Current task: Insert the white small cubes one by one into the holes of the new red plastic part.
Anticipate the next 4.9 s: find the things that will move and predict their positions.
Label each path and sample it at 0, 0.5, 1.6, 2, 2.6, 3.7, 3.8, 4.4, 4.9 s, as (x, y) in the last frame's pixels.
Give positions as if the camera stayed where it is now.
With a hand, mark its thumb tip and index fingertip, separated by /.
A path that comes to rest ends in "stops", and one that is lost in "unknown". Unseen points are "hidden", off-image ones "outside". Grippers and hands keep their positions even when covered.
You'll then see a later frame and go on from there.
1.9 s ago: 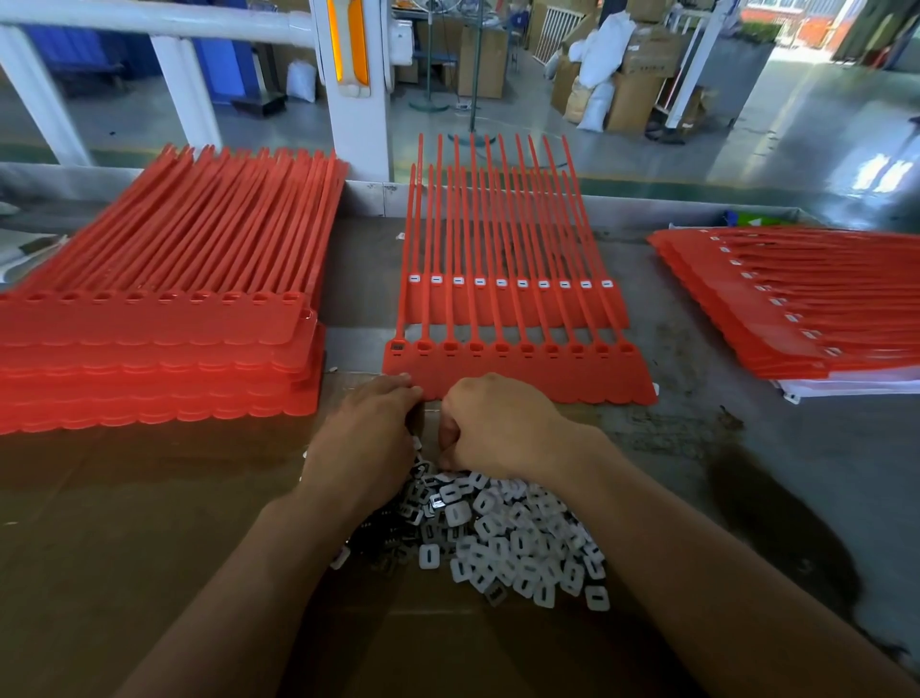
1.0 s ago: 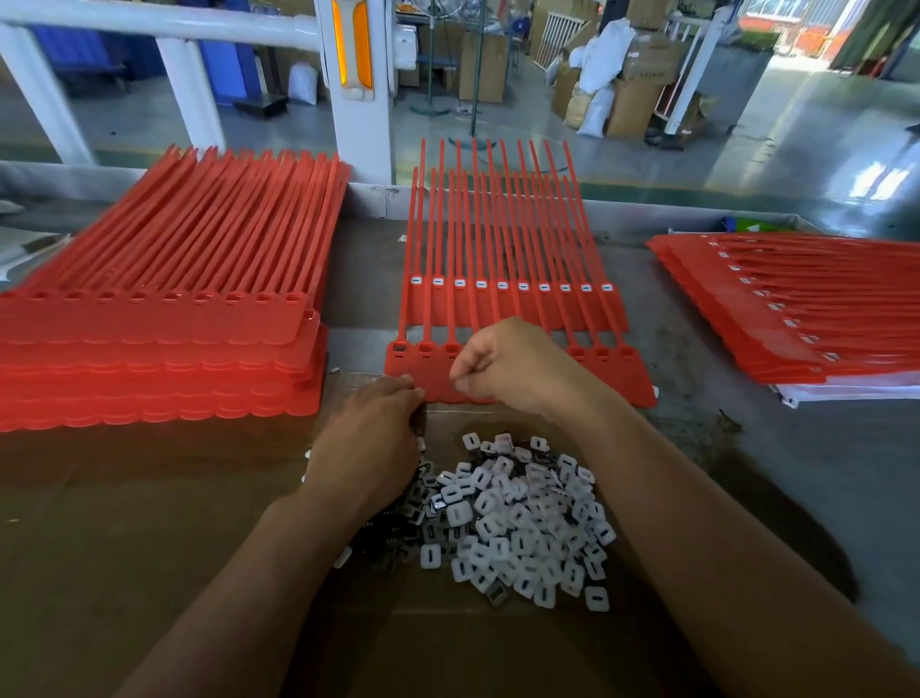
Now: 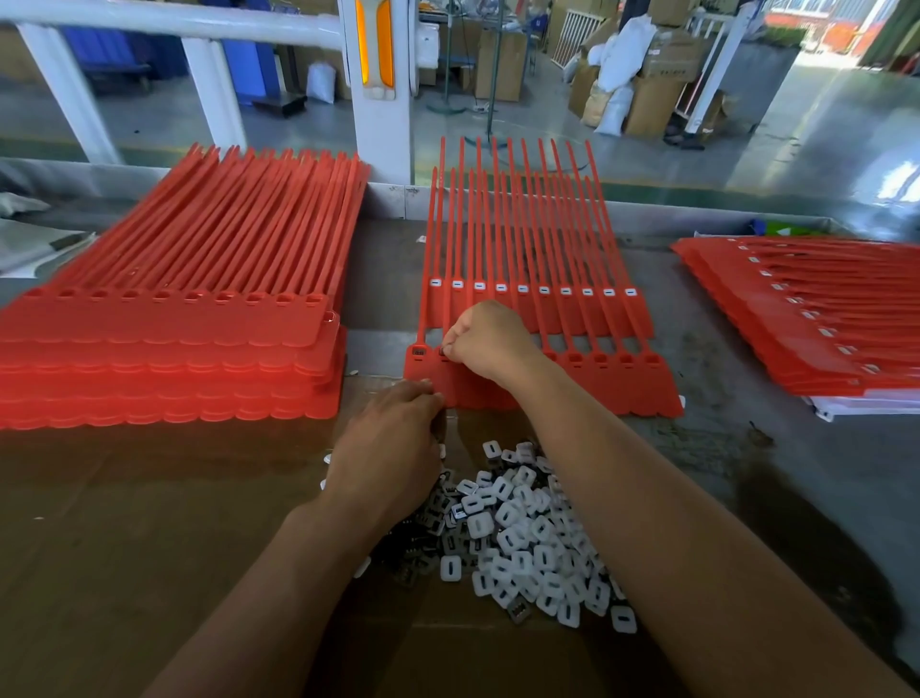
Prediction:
small metal clip: hidden hidden hidden hidden (502, 432) (470, 340) (470, 343) (471, 351) (472, 354)
right hand: (443, 342)/(446, 345) (443, 347)/(445, 339) (486, 462)/(468, 448) (487, 458)/(486, 461) (494, 429)/(489, 435) (474, 337)/(462, 330) (473, 336)/(465, 333) (470, 344)/(464, 343) (470, 366)/(467, 361)

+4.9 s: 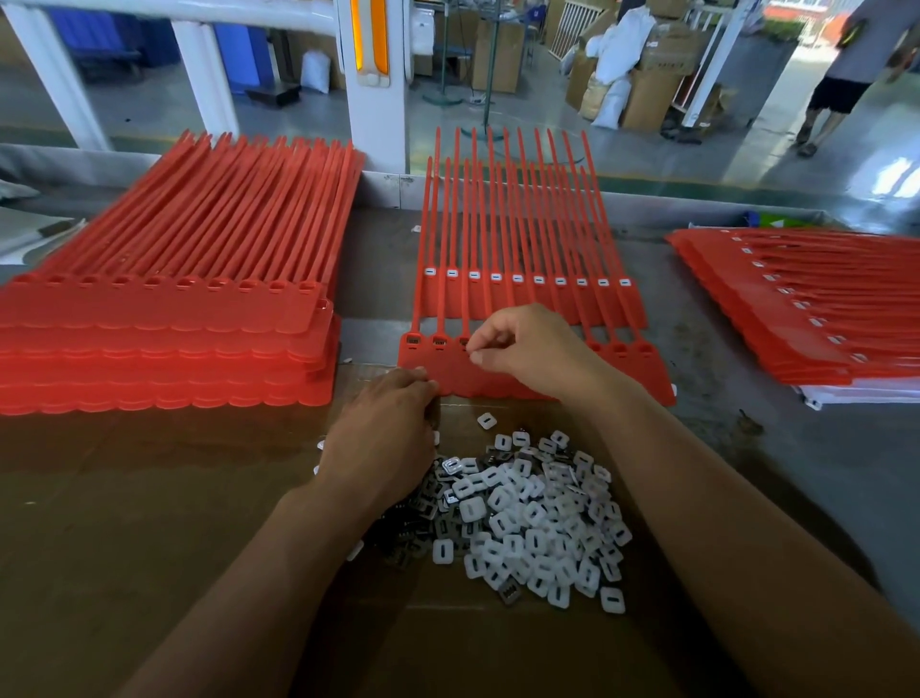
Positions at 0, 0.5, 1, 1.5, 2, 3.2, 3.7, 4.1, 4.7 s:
right hand: (464, 354)/(460, 349) (476, 459)/(472, 457) (483, 429)/(472, 439) (484, 439)/(484, 449) (491, 428)/(471, 433) (493, 324)/(486, 322) (496, 336)/(493, 343) (486, 334)/(487, 325) (472, 436)/(466, 435)

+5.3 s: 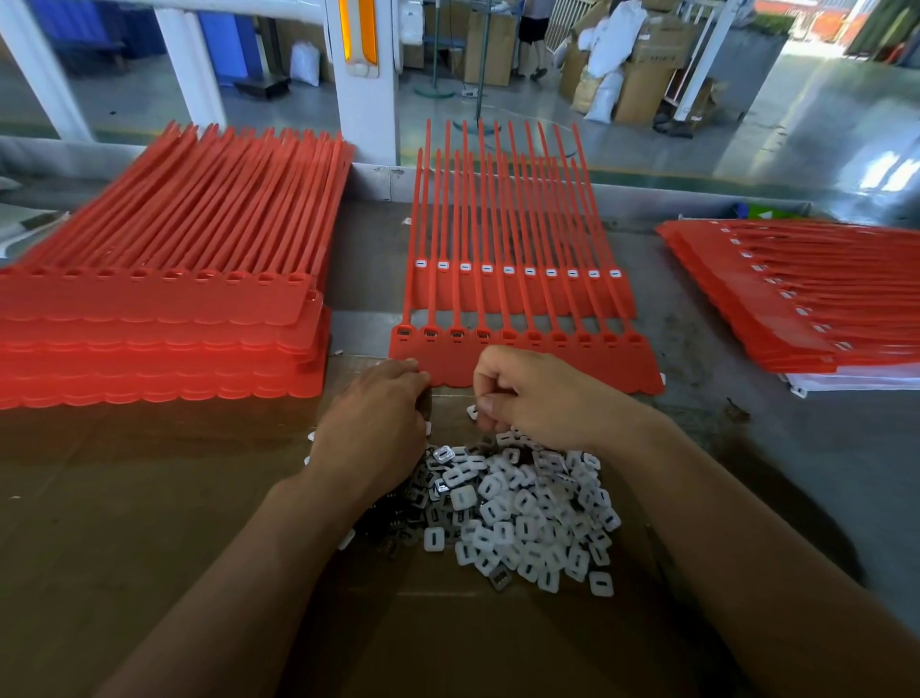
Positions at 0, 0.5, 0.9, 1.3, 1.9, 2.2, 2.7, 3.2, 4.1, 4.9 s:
small metal clip: (479, 407) (494, 355) (509, 325) (507, 335) stops
small metal clip: hidden hidden hidden hidden hidden hidden hidden (513, 388) (532, 333) (533, 336)
right hand: (472, 399)/(475, 407) (486, 359)/(486, 353) (512, 320)/(503, 317) (509, 331)/(501, 330) (508, 328)/(503, 324) (509, 326)/(505, 321) (498, 408)/(505, 404) (503, 383)/(510, 398) (536, 329)/(526, 329) (533, 337)/(529, 326)

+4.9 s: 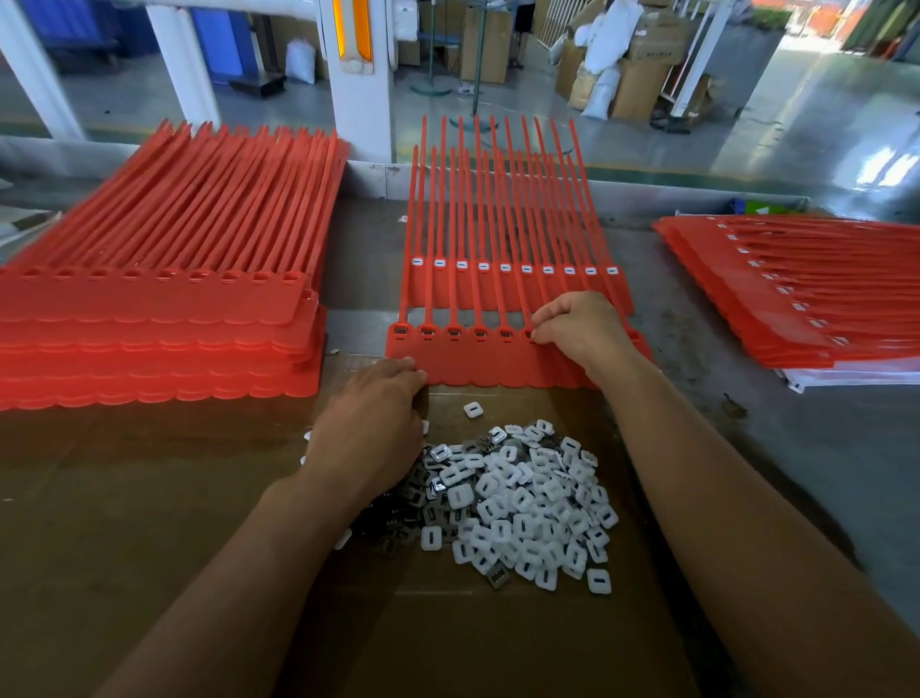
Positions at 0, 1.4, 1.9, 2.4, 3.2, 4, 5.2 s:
small metal clip: hidden (511, 374) (558, 328) stops
right hand: (530, 334)/(526, 323) (509, 382)/(508, 374) (555, 323)/(549, 315) (552, 326)/(548, 316) (565, 332)/(548, 316) (469, 429)/(458, 422) (590, 318)/(578, 328)

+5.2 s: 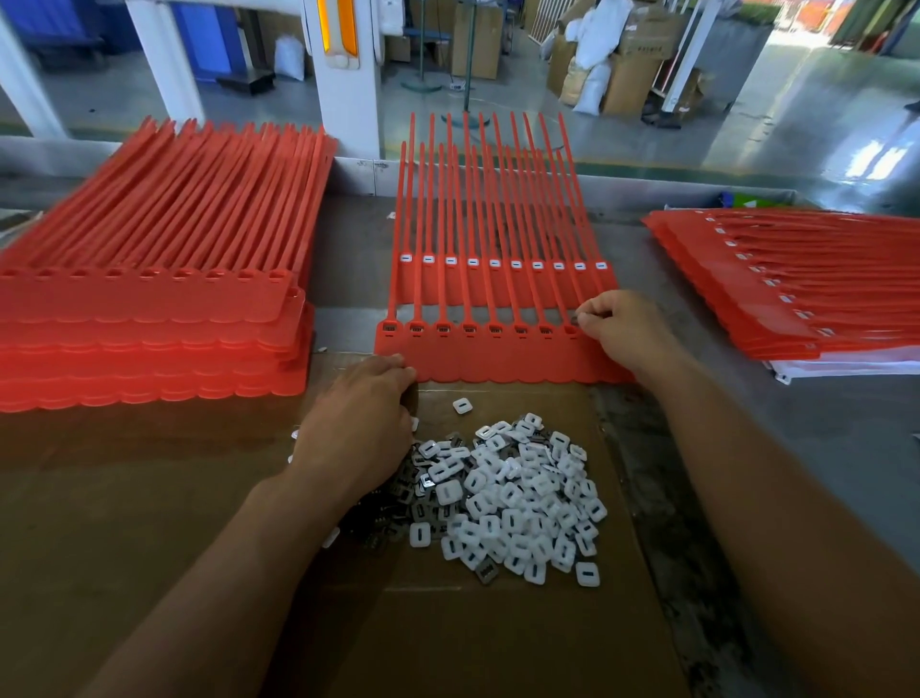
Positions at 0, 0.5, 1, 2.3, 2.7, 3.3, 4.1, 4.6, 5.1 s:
small metal clip: hidden hidden hidden (450, 442) (480, 378) (600, 318) (595, 330) stops
right hand: (579, 312)/(567, 323) (570, 323)/(563, 334) (574, 323)/(559, 328) (441, 437)/(441, 429) (478, 360)/(482, 374) (601, 317)/(592, 307) (592, 333)/(592, 321) (586, 316)/(586, 308) (456, 416)/(450, 410)

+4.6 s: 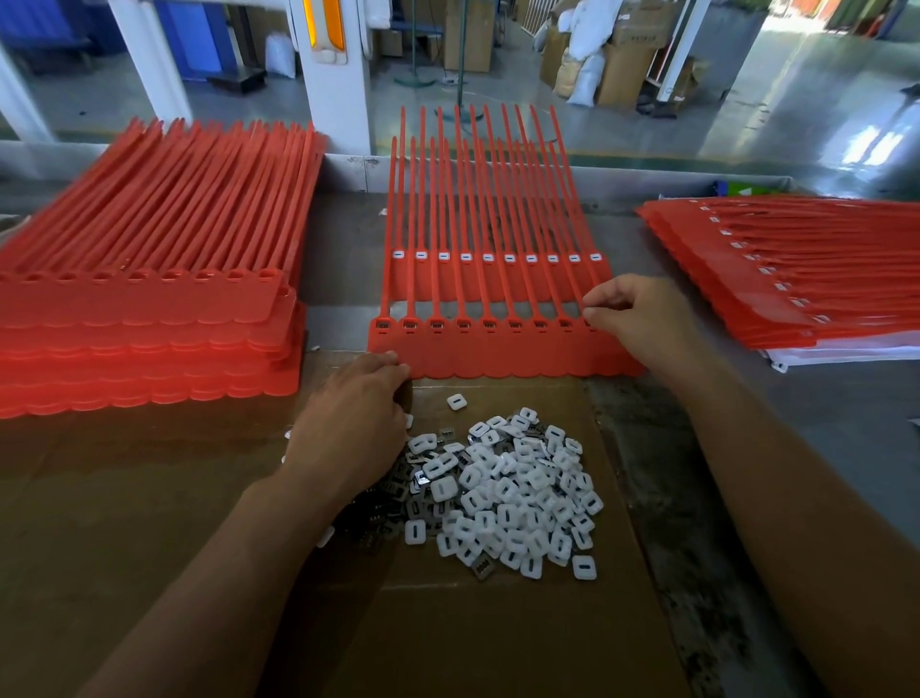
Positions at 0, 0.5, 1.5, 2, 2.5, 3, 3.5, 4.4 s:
small metal clip: hidden hidden (456, 385) (615, 314) stops
small white square insert: (456, 402) (456, 402) (456, 402) (456, 402) (456, 402) (456, 402) (456, 402) (433, 330)
right hand: (580, 309)/(580, 300) (450, 412)/(444, 406) (457, 383)/(445, 385) (625, 310)/(607, 305) (617, 318)/(604, 313) (616, 319)/(611, 308) (469, 382)/(461, 372) (429, 328)/(424, 325)

